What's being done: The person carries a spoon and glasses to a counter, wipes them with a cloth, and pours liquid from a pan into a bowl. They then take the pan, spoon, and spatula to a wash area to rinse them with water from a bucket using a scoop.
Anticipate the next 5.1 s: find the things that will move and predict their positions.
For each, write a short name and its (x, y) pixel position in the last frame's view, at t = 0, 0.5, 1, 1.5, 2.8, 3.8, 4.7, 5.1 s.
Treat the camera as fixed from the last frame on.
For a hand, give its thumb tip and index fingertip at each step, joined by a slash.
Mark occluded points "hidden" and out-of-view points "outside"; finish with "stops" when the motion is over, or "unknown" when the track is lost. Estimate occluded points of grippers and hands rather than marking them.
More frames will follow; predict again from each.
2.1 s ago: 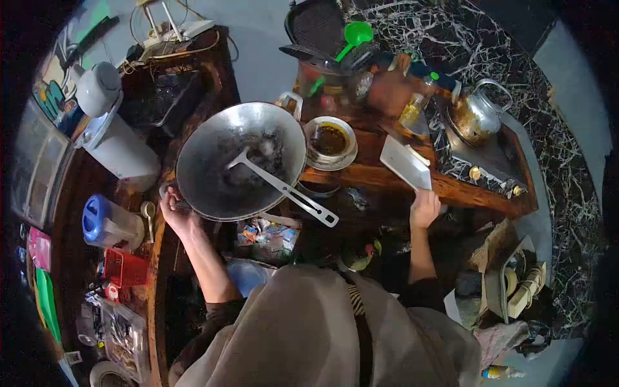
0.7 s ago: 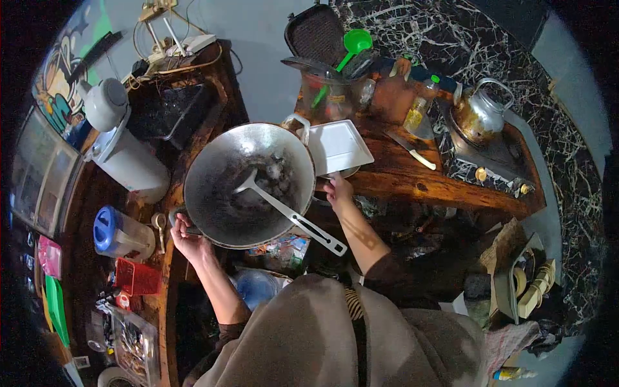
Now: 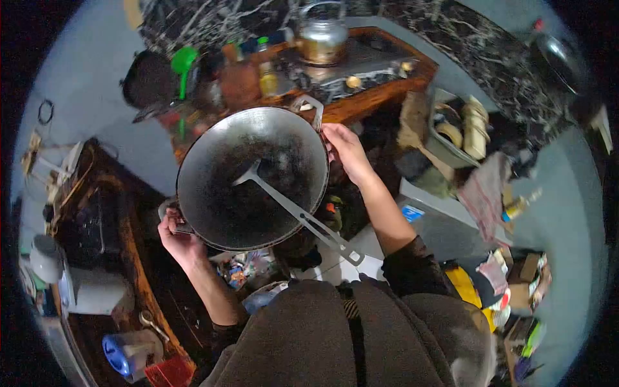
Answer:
metal wok: (252, 178) (452, 213) (515, 294) (493, 350) (522, 384) hidden hidden hidden
metal spatula: (294, 209) (294, 209) (463, 307) (448, 373) outside outside hidden hidden
left hand: (163, 219)/(166, 217) (323, 175)/(335, 174) (508, 239)/(508, 244) (507, 307)/(506, 309) (538, 360)/(537, 361) unknown
right hand: (327, 129)/(320, 129) (520, 206)/(508, 196) (477, 361)/(493, 351) outside outside unknown

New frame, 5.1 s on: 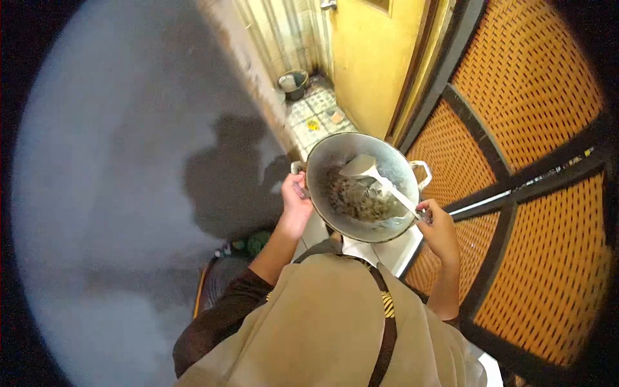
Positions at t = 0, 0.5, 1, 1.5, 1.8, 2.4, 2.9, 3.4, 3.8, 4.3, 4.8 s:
metal wok: (362, 187) (348, 99) (315, 63) (283, 55) (270, 50) (281, 62) (277, 53) (274, 51) (277, 52) (280, 56) (286, 61)
metal spatula: (391, 188) (370, 81) (334, 40) (305, 30) (285, 29) (292, 46) (290, 38) (288, 38) (292, 39) (293, 41) (296, 46)
left hand: (298, 174)/(302, 173) (299, 87)/(298, 83) (278, 66)/(280, 68) (248, 65)/(250, 66) (238, 55)/(238, 56) (259, 63)/(260, 63) (252, 51)/(252, 52) (250, 48)/(250, 49) (252, 49)/(252, 50) (256, 53)/(256, 53) (268, 55)/(266, 57)
right hand: (422, 221)/(422, 209) (396, 97)/(396, 89) (357, 44)/(354, 40) (320, 32)/(317, 29) (302, 32)/(300, 29) (305, 50)/(303, 49) (297, 44)/(295, 42) (295, 43)/(295, 42) (299, 45)/(298, 44) (302, 47)/(301, 46) (302, 52)/(300, 51)

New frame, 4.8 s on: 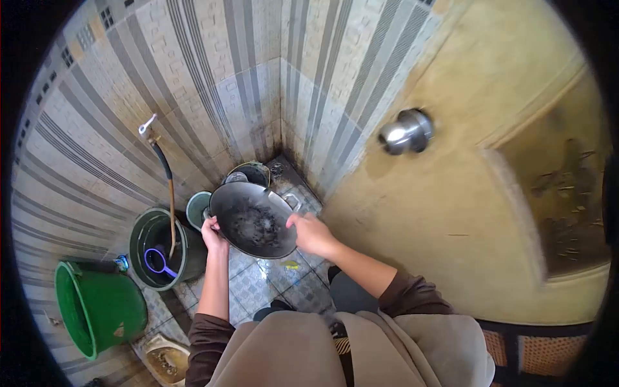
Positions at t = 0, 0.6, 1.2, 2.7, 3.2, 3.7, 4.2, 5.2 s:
metal wok: (253, 220) (278, 224) (273, 228) stops
metal spatula: (280, 207) (292, 214) (282, 228) (272, 235) (278, 238) (283, 230) (284, 234) (286, 235)
purple water scoop: (156, 261) (156, 261) (156, 261) (156, 258) (157, 251) (156, 255) (214, 240) (261, 218)
left hand: (213, 218)/(212, 225) (250, 224)/(248, 229) (253, 237)/(255, 239) (165, 264)/(166, 269) (162, 257)/(160, 253) (157, 263)/(152, 265) (212, 260)/(206, 260) (268, 239)/(261, 240)
right hand: (301, 235)/(293, 226) (303, 213)/(304, 211) (293, 228)/(292, 223) (286, 235)/(284, 234) (288, 239)/(286, 238) (289, 229)/(294, 230) (292, 234)/(295, 231) (270, 231)/(261, 235)

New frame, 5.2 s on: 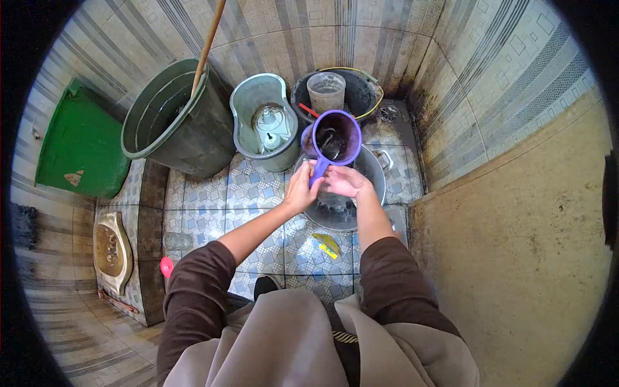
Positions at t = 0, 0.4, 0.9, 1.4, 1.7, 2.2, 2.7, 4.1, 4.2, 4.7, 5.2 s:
purple water scoop: (334, 138) (350, 140) (377, 134) (368, 134) (341, 113) (131, 109) (139, 128) (327, 138) (328, 138) (313, 143) (343, 159)
left hand: (321, 179)/(309, 173) (326, 182)/(323, 179) (341, 162)/(344, 165) (334, 153)/(336, 158) (333, 147)/(336, 158) (193, 223)/(199, 225) (164, 174)/(169, 166) (326, 176)/(318, 169) (328, 175)/(320, 169) (317, 181)/(310, 172) (318, 188)/(320, 174)
right hand: (334, 165)/(314, 164) (329, 178)/(330, 165) (352, 162)/(355, 153) (339, 161)/(347, 151) (330, 150)/(335, 143) (166, 114)/(175, 103) (166, 114)/(174, 108) (385, 205)/(390, 212) (386, 230)/(392, 233) (385, 230)/(386, 237) (356, 163)/(346, 160)

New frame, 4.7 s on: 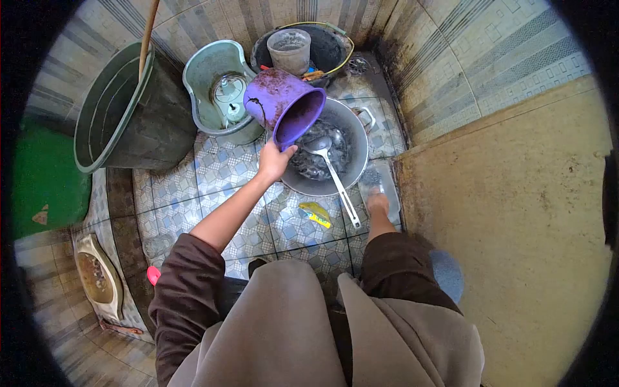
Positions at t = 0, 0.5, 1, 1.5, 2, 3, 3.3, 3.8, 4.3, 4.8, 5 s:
purple water scoop: (284, 105) (326, 117) (87, 100) (112, 115) (139, 44) (318, 89) (310, 67) (298, 83) (137, 55) (99, 128) (99, 128)
left hand: (295, 147)/(285, 138) (300, 155)/(299, 139) (98, 124)/(89, 124) (98, 118)/(104, 129) (91, 96)/(100, 101) (300, 156)/(288, 145) (320, 127)/(318, 113) (295, 130)/(291, 121) (124, 126)/(113, 122) (81, 209)/(81, 204) (132, 277)/(136, 277)
right hand: (373, 187)/(374, 194) (336, 121)/(324, 120) (290, 125)/(289, 128) (288, 123)/(293, 128) (298, 102)/(300, 96) (311, 112)/(318, 122) (308, 107)/(305, 111) (302, 111)/(304, 113) (273, 130)/(269, 131) (207, 191)/(206, 192) (188, 212)/(196, 208)

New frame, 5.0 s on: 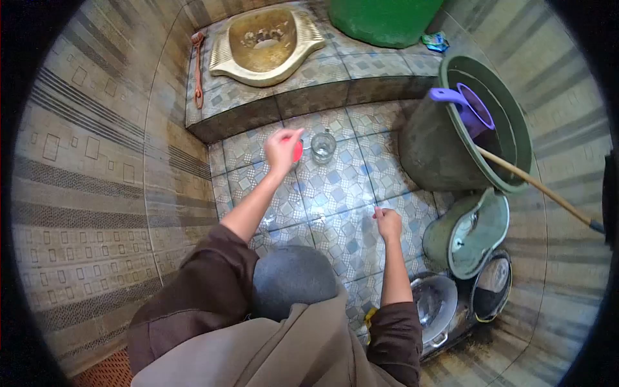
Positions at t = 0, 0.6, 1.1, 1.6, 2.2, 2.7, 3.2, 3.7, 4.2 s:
round pink lid: (296, 150) (288, 156) (290, 167) (370, 225) hidden hidden hidden hidden (30, 168)
clear glass mug: hidden (289, 163) (293, 172) (396, 219) hidden hidden hidden hidden hidden
clear glass mug: (323, 147) (323, 147) (337, 168) (492, 243) hidden hidden hidden hidden hidden
left hand: (300, 132)/(297, 135) (299, 171)/(274, 147) (302, 177)/(288, 162) (427, 261)/(415, 192) unknown
right hand: (376, 210)/(377, 215) (341, 139)/(326, 127) (341, 184)/(344, 190) (491, 290)/(500, 303) unknown

